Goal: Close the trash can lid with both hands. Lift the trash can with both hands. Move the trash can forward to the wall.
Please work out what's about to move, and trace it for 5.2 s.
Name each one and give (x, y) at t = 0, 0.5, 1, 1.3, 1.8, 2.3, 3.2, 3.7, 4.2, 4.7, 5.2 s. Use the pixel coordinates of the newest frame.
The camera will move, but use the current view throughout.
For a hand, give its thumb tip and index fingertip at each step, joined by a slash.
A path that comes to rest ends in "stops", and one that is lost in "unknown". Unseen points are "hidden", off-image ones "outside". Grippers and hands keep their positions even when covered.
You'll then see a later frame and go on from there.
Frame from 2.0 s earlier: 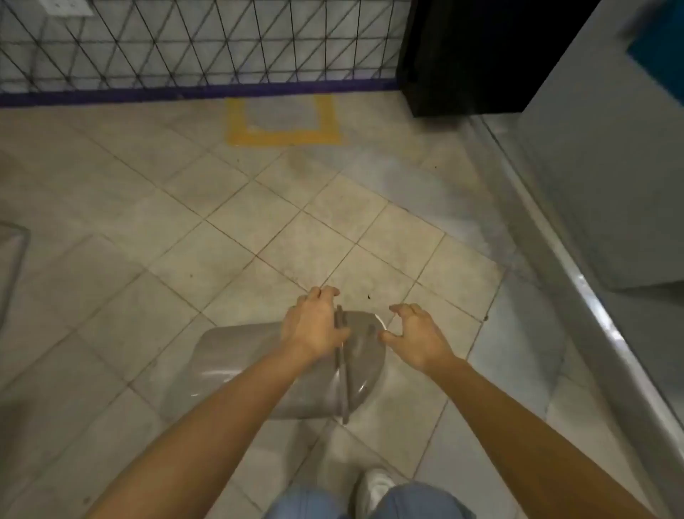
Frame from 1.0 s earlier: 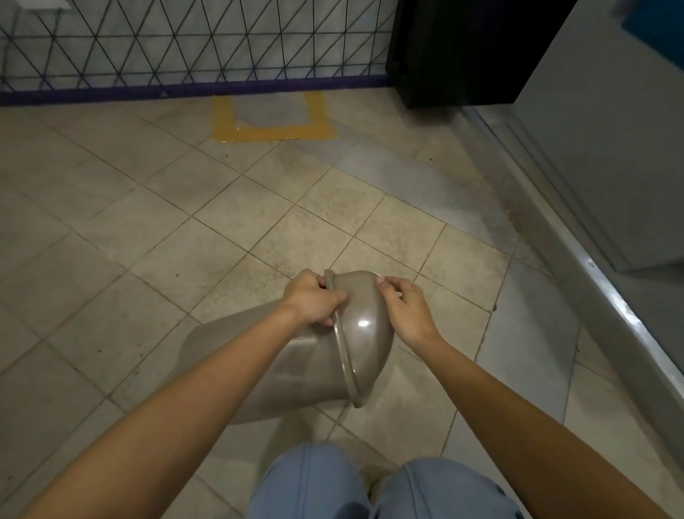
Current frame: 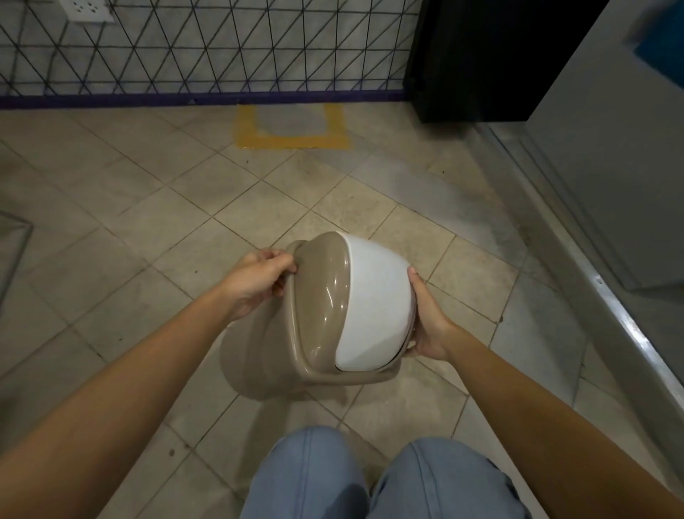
beige trash can with white swing lid: (326, 316) (339, 302) (325, 291) (323, 291) (320, 289) (321, 261) (316, 243) (325, 204) (318, 176) (316, 145) (316, 130)
left hand: (294, 268)/(295, 265) (267, 264)/(281, 272) (255, 272)/(252, 259) (252, 279)/(246, 247) (304, 359)/(269, 255) (307, 316)/(265, 221) (305, 297)/(260, 218) (306, 246)/(268, 198) (303, 212)/(268, 174) (302, 182)/(269, 138) (301, 162)/(269, 122)
right hand: (410, 267)/(390, 295) (394, 250)/(382, 277) (372, 256)/(369, 271) (344, 309)/(383, 246) (347, 354)/(378, 245) (345, 319)/(381, 218) (340, 296)/(371, 203) (344, 246)/(376, 172) (339, 215)/(367, 151) (337, 186)/(361, 126) (334, 167)/(359, 112)

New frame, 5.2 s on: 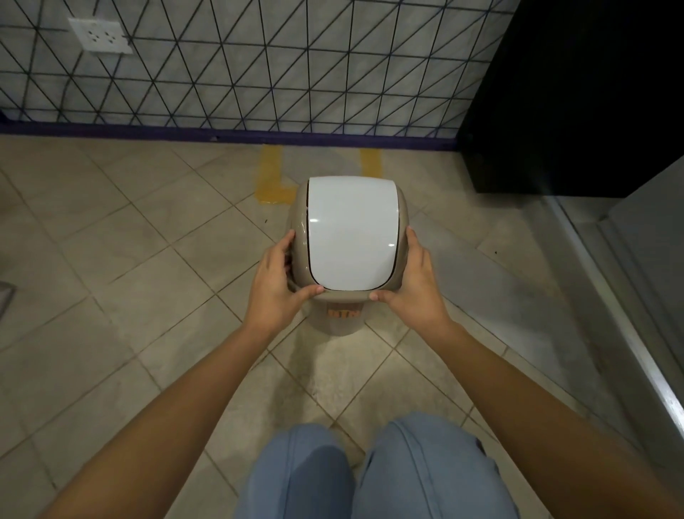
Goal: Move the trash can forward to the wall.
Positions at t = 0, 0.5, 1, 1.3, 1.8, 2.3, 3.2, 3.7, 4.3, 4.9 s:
beige trash can with white swing lid: (348, 251) (348, 222) (351, 196) (348, 182) (340, 165) (331, 151) (321, 139) (321, 130) (323, 117) (325, 101)
left hand: (324, 289)/(289, 231) (323, 252)/(291, 205) (326, 228)/(297, 187) (324, 209)/(291, 180) (320, 190)/(296, 167) (314, 175)/(298, 152) (301, 161)/(286, 139) (300, 149)/(271, 124) (305, 135)/(282, 108) (314, 127)/(286, 96)
right hand: (367, 296)/(410, 225) (367, 262)/(404, 198) (369, 235)/(403, 189) (367, 220)/(393, 186) (359, 197)/(384, 177) (353, 183)/(377, 164) (341, 168)/(362, 150) (342, 154)/(362, 126) (344, 138)/(362, 111) (343, 129)/(362, 93)

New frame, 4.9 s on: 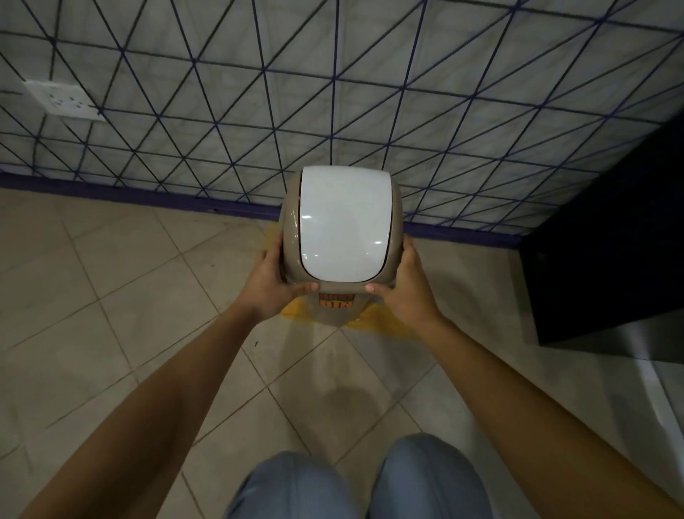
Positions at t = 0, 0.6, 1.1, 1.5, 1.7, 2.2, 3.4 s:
beige trash can with white swing lid: (342, 243) (345, 217) (347, 207) stops
left hand: (320, 286)/(288, 226) (323, 258)/(300, 200) (326, 244)/(301, 189) (324, 236)/(300, 186) (323, 238)/(297, 186) (324, 241)/(300, 189) (327, 229)/(307, 174)
right hand: (362, 290)/(398, 231) (362, 261)/(404, 203) (365, 247)/(402, 193) (363, 241)/(401, 192) (365, 240)/(406, 198) (366, 240)/(396, 208) (360, 233)/(405, 181)

